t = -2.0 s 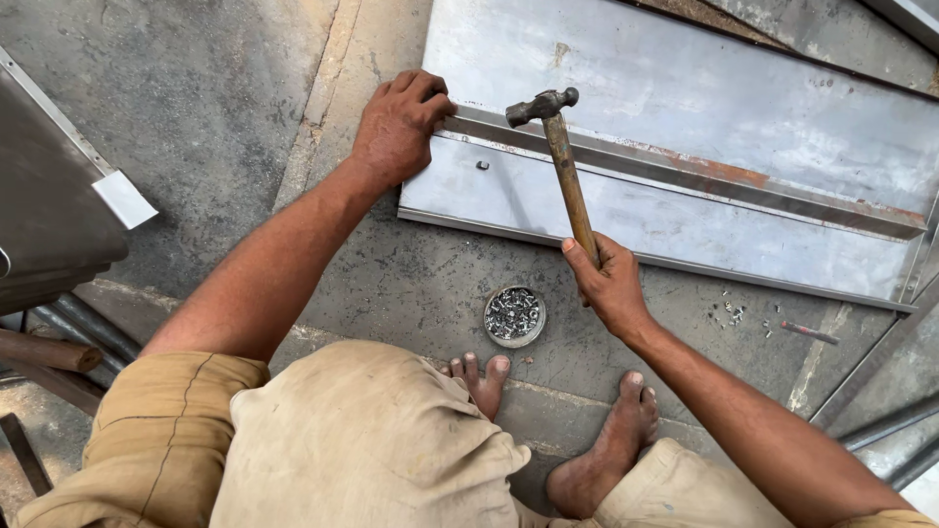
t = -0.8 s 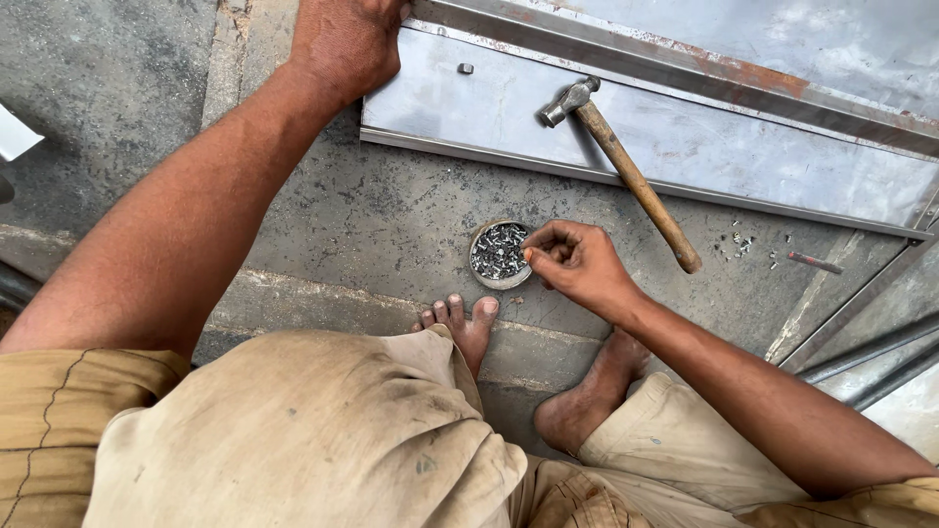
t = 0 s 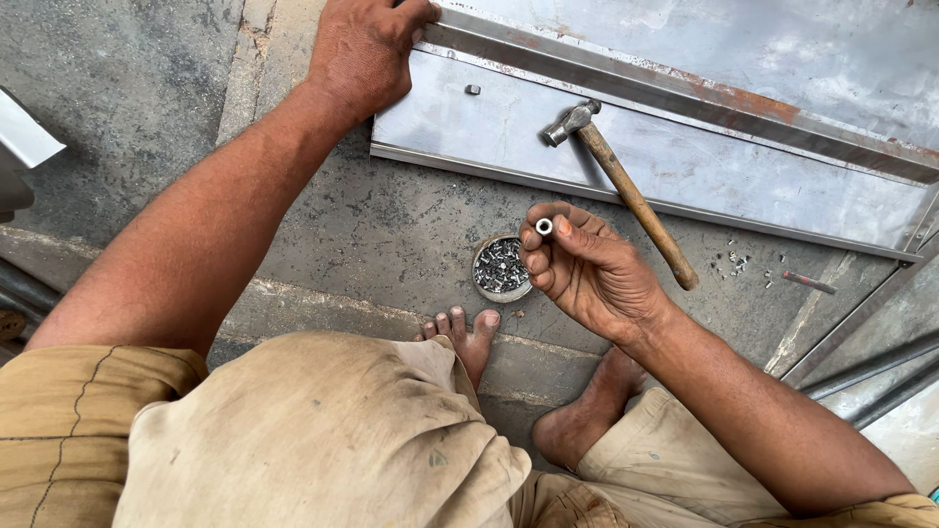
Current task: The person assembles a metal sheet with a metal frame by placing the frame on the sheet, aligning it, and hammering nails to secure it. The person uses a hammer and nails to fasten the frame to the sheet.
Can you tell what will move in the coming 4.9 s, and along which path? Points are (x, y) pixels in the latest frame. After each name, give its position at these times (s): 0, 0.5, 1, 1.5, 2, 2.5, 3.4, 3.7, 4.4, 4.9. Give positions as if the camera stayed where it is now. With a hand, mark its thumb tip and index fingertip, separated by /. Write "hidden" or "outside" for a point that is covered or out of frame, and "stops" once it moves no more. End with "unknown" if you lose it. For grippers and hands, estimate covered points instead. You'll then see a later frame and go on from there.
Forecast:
ball-peen hammer with wooden handle: (616, 176) (616, 176) (616, 176) (616, 176) (609, 161) (577, 97) (562, 109) (570, 113) (745, 140) outside
small steel nut: (472, 89) (467, 90) (438, 120) stops
small steel nut: (543, 226) (489, 121) (453, 49) (449, 50) (435, 66) (435, 66) (435, 66) (443, 94) hidden hidden
left hand: (405, 32)/(428, 18) (408, 26)/(425, 16) (408, 29)/(427, 18) (409, 32)/(429, 19) (407, 33)/(430, 21) (402, 24)/(427, 14) (405, 29)/(432, 20) (456, 94)/(444, 70) (441, 18)/(378, 15) (441, 21)/(377, 10)
right hand: (563, 220)/(536, 219) (477, 127)/(474, 117) (451, 66)/(455, 52) (448, 77)/(453, 52) (595, 181)/(621, 176) (569, 192)/(582, 202) (565, 200)/(576, 227) (568, 203)/(574, 231) outside/(938, 292) (909, 246)/(832, 206)

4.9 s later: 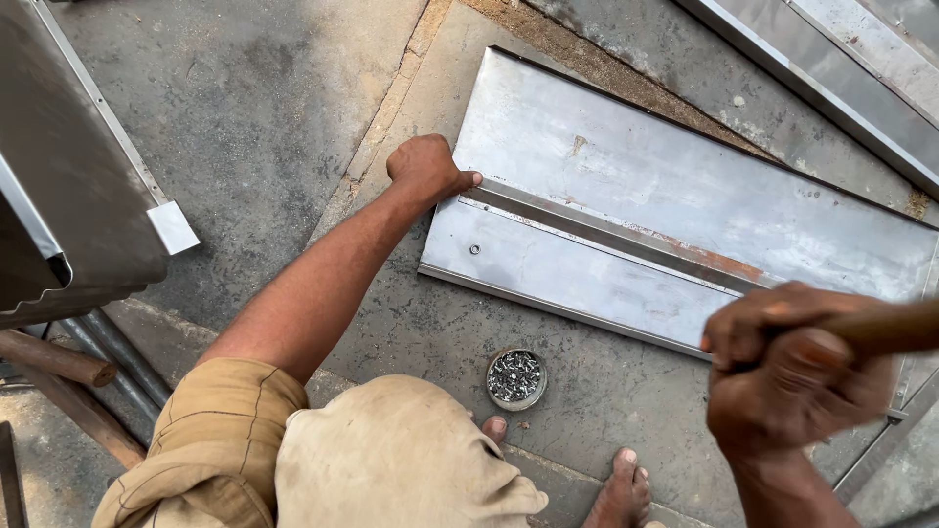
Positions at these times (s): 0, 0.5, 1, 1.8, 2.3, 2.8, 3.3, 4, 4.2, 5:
ball-peen hammer with wooden handle: (888, 330) (619, 213) (543, 261) (633, 426) stops
large metal sheet with folded edges: (687, 235) (687, 235) (687, 235) (687, 235) (731, 288) (583, 202) (601, 216) (646, 239) stops
long rusty metal channel strip: (690, 261) (690, 261) (690, 261) (690, 261) (690, 261) (690, 261) (577, 227) (551, 220) (572, 226) (604, 229)
left hand: (481, 183)/(436, 172) (481, 180)/(439, 167) (483, 180)/(439, 163) (516, 386)/(513, 343) (515, 311)/(496, 286) (343, 255)/(326, 233) (471, 212)/(453, 195) (689, 294)/(707, 269) (694, 294)/(711, 270) (714, 294)/(731, 267)
right hand: (801, 361)/(757, 333) (612, 313)/(615, 336) (558, 334)/(568, 349) (684, 484)/(698, 461) (786, 492)/(793, 468) (737, 421)/(739, 409) (716, 403)/(722, 403) (743, 330)/(747, 325) (734, 323)/(737, 315) (713, 357)/(716, 354)

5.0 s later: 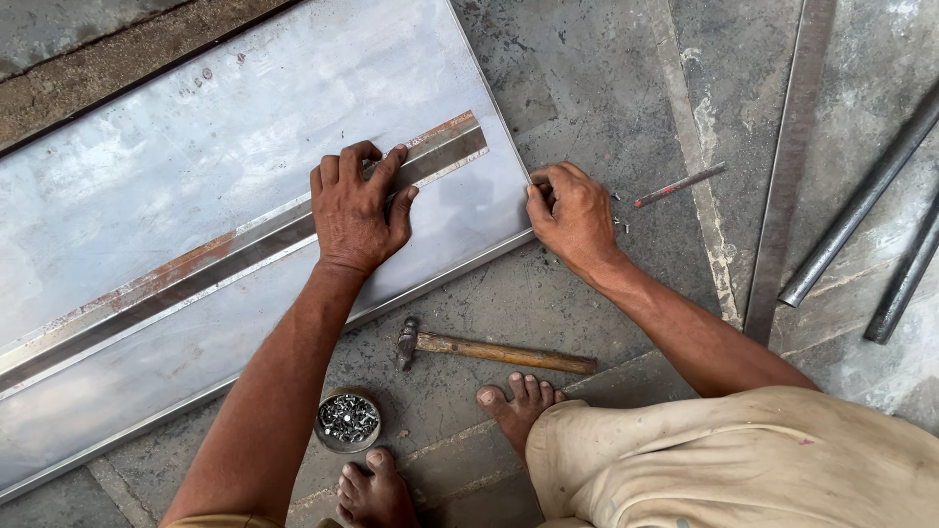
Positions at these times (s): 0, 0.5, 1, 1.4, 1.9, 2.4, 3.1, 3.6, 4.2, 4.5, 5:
ball-peen hammer with wooden handle: (491, 352) (491, 352) (491, 352) (490, 354) (553, 249) (584, 179) (592, 179) (618, 182) (609, 177) (577, 183) (577, 178)
long rusty metal channel strip: (220, 261) (278, 240) (287, 235) (278, 236) stops
left hand: (425, 172)/(412, 126) (486, 143)/(473, 96) (489, 143)/(476, 96) (488, 141)/(476, 99) (482, 144)/(471, 101) (484, 150)/(472, 105) stops
right hand: (532, 192)/(535, 184) (594, 158)/(597, 150) (600, 156)/(607, 144) (517, 380)/(524, 354) (583, 298)/(590, 259) (605, 245)/(627, 195) (605, 246)/(629, 195) (609, 242)/(637, 195) (606, 244)/(630, 196) (589, 248)/(609, 200) (595, 241)/(615, 193)

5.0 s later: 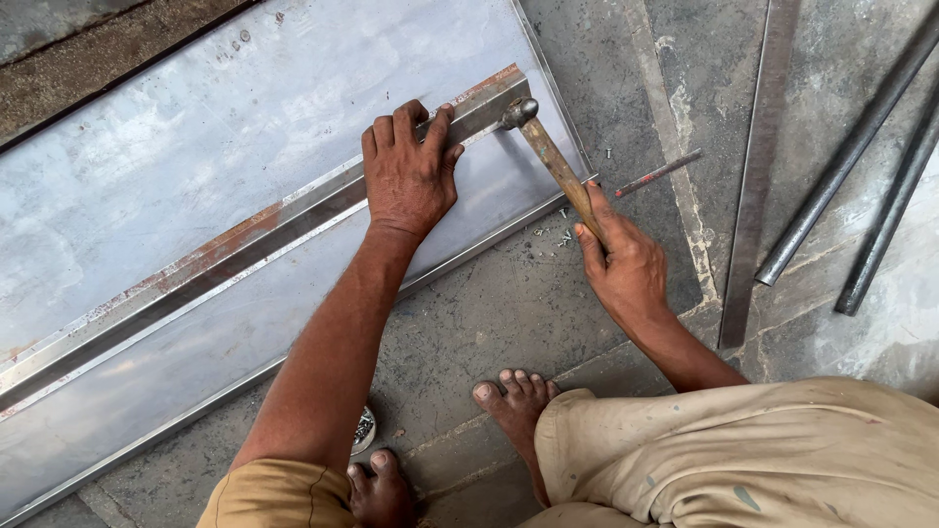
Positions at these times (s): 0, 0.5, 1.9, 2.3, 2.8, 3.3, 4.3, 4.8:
ball-peen hammer with wooden handle: (559, 169) (571, 166) (561, 163) (562, 164) (560, 165) (561, 166) (665, 194) hidden
small steel nut: hidden hidden hidden hidden (489, 157) (491, 132) (494, 120) (494, 120)
left hand: (460, 144)/(446, 103) (461, 141)/(446, 101) (417, 146)/(413, 107) (493, 127)/(499, 112) (490, 167)/(487, 143) (491, 129)/(492, 111) (453, 127)/(486, 107) (449, 118)/(464, 82)
right hand: (579, 231)/(598, 183) (582, 231)/(600, 185) (578, 225)/(589, 179) (576, 227)/(587, 180) (577, 228)/(589, 182) (578, 227)/(591, 182) (623, 259)/(630, 252) outside

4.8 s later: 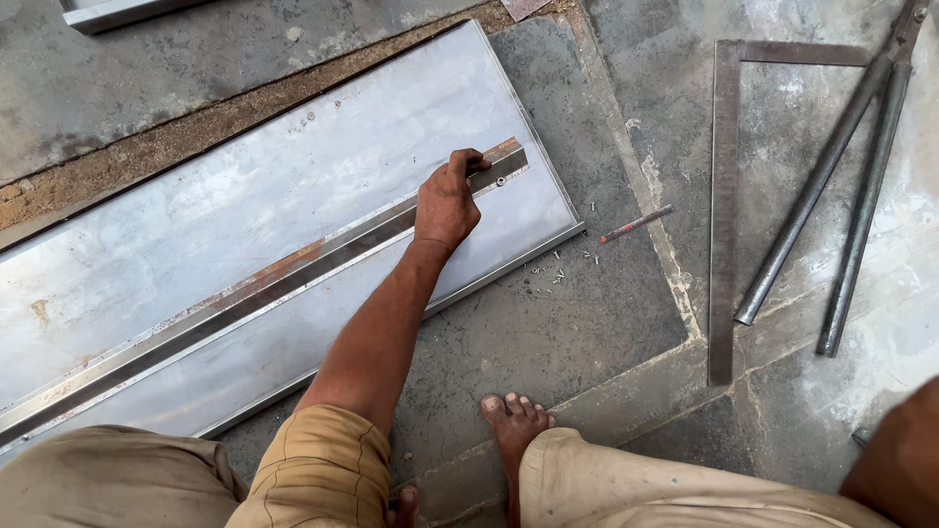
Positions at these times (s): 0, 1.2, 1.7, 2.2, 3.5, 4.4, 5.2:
ball-peen hammer with wooden handle: hidden (569, 241) (536, 237) (669, 259) (495, 391) (485, 384) (485, 384)
left hand: (464, 179)/(477, 152) (476, 174)/(479, 175) (474, 167)/(477, 168) (475, 167)/(477, 170) (434, 144)/(443, 164) (263, 402)/(248, 394) (258, 387)/(264, 371)
right hand: (900, 420)/(872, 372) (566, 286)/(575, 300) (578, 289)/(594, 288) (609, 289)/(615, 288) (539, 423)/(543, 424) (577, 260)/(570, 252) (371, 440)/(363, 434)

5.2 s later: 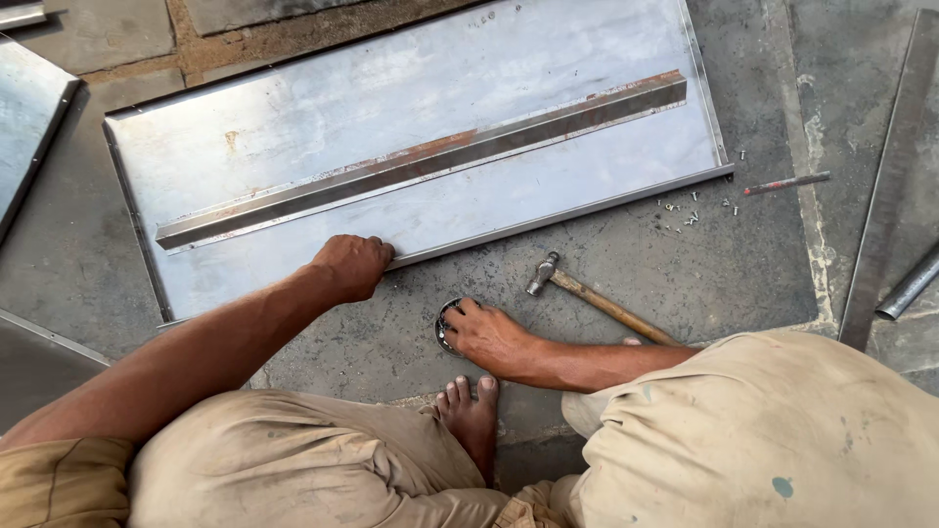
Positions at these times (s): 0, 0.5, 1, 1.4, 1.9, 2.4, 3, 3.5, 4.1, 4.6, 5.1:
ball-peen hammer with wooden handle: (602, 304) (602, 304) (602, 304) (602, 304) (602, 304) (602, 304) (602, 304) (602, 304) (602, 304) (602, 304) (587, 265)
large metal sheet with folded edges: (418, 147) (418, 147) (418, 147) (418, 147) (418, 147) (406, 150) (391, 104) (429, 157) (431, 159) (422, 152) (422, 152)
bunch of small nails: hidden (447, 342) (675, 250) (673, 227) stops
left hand: (374, 268)/(379, 257) (368, 267)/(378, 252) (378, 270)/(378, 256) (405, 277)/(395, 257) (407, 272)/(405, 251) (427, 260)/(389, 245) (391, 165)/(344, 152) (438, 261)/(405, 260) (430, 284)/(400, 281) (404, 258)/(394, 256) (465, 124)/(464, 134)
right hand: (466, 341)/(459, 335) (457, 329)/(446, 318) (653, 252)/(654, 237) (700, 255)/(697, 242) (674, 250)/(673, 241) (668, 235)/(676, 232) (523, 164)/(521, 155) (617, 193)/(607, 187) (617, 205)/(597, 225) (592, 289)/(606, 278) (610, 296)/(615, 268)

